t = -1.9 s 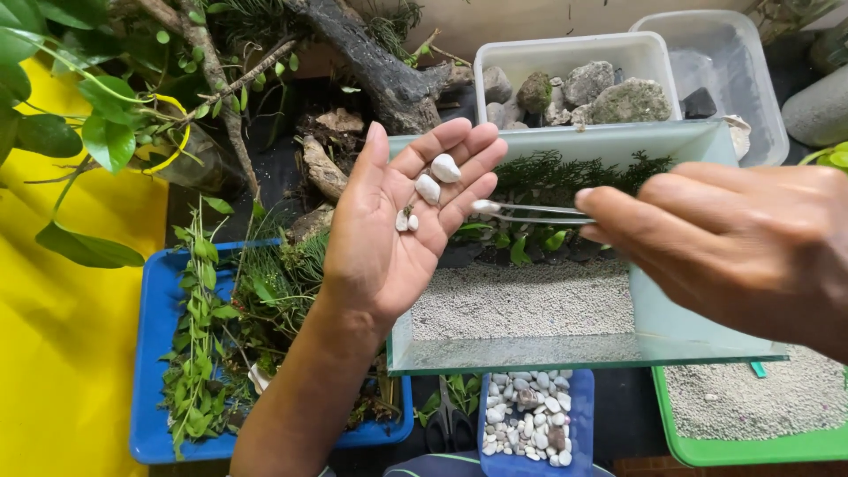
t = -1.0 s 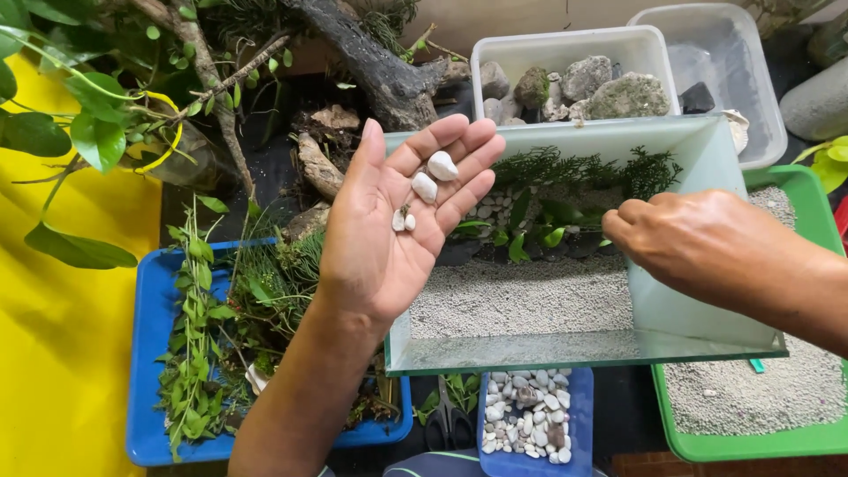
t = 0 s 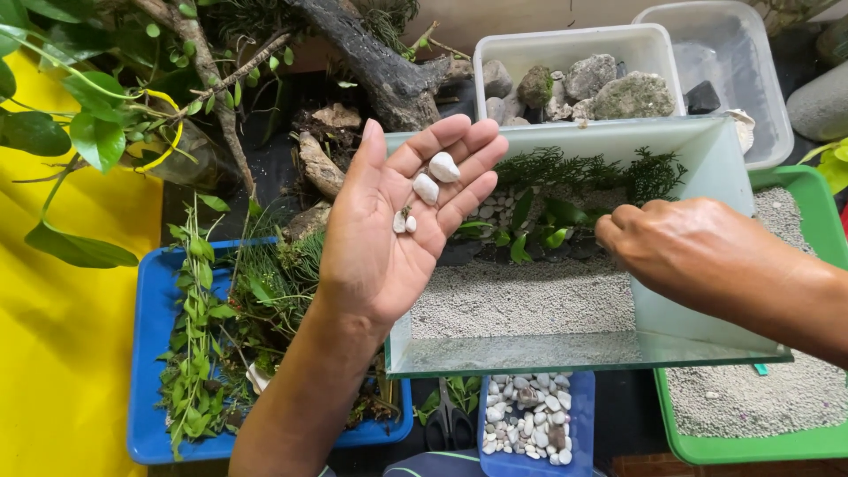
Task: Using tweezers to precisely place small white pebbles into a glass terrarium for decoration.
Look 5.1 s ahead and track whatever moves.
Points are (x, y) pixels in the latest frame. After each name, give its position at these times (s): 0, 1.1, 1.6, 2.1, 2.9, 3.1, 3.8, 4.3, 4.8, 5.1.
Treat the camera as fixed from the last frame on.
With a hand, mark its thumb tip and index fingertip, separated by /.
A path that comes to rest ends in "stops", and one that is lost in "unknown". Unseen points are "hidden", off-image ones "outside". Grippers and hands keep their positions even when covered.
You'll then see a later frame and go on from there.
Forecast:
metal tweezers: (583, 229) (567, 216) (471, 237) (467, 238) (527, 227) (592, 216) hidden hidden hidden hidden
small round white pebble: (411, 224) (412, 223) (412, 224) (413, 224) (467, 213) (539, 203) hidden hidden hidden hidden
right hand: (643, 240)/(634, 247) (616, 251)/(608, 202) (498, 253)/(509, 232) (494, 253)/(511, 239) (564, 253)/(570, 223) (627, 237)/(631, 212) (598, 216)/(600, 222) (606, 211)/(598, 221) (599, 213)/(592, 219) (596, 213)/(590, 218)

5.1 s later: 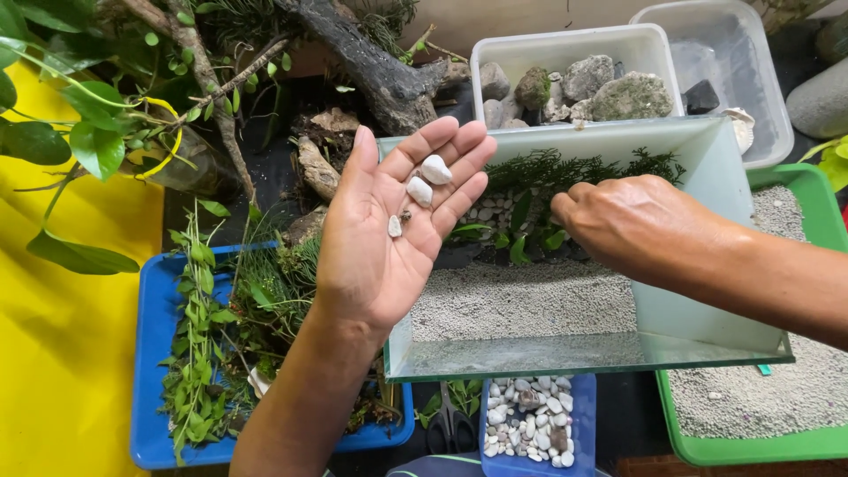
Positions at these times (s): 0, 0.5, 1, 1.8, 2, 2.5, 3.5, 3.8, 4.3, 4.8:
metal tweezers: hidden (583, 213) (468, 242) (453, 242) (448, 239) (444, 242) hidden hidden hidden hidden
handful of white pebbles: (427, 180) (431, 181) (436, 184) (446, 190) (449, 191) (446, 189) (434, 182) stops
small flat white pebble: (395, 227) (396, 226) (399, 227) (410, 239) (412, 237) (412, 235) hidden hidden hidden hidden
left hand: (359, 133)/(454, 123) (363, 131)/(459, 124) (367, 131)/(466, 130) (379, 130)/(482, 139) (383, 129)/(485, 141) (378, 128)/(483, 139) (363, 130)/(462, 128) stops
right hand: (595, 214)/(589, 220) (618, 236)/(631, 210) (539, 245)/(512, 225) (525, 201)/(504, 211) (519, 200)/(493, 206) (504, 215)/(502, 220) (622, 199)/(606, 207) (588, 196)/(587, 208) stops

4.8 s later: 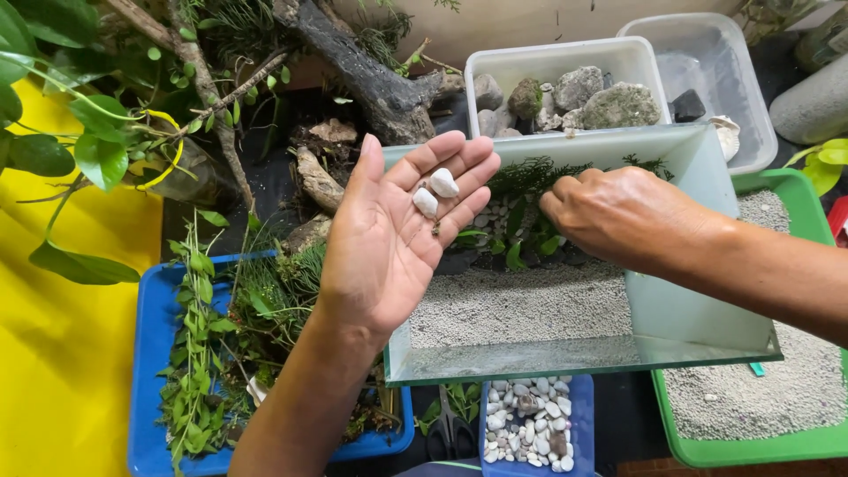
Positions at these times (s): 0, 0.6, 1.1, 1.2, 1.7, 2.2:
metal tweezers: hidden (570, 217) (670, 250) (723, 271) (722, 331) (674, 337)
left hand: (367, 141)/(462, 140) (378, 140)/(465, 138) (459, 256)/(505, 263) (492, 367)/(527, 373) (559, 453)/(560, 436) (517, 471)/(509, 472)
right hand: (577, 200)/(577, 209) (609, 233)/(622, 217) (721, 284)/(705, 239) (773, 297)/(753, 258) (772, 348)/(753, 318) (707, 362)/(684, 319)

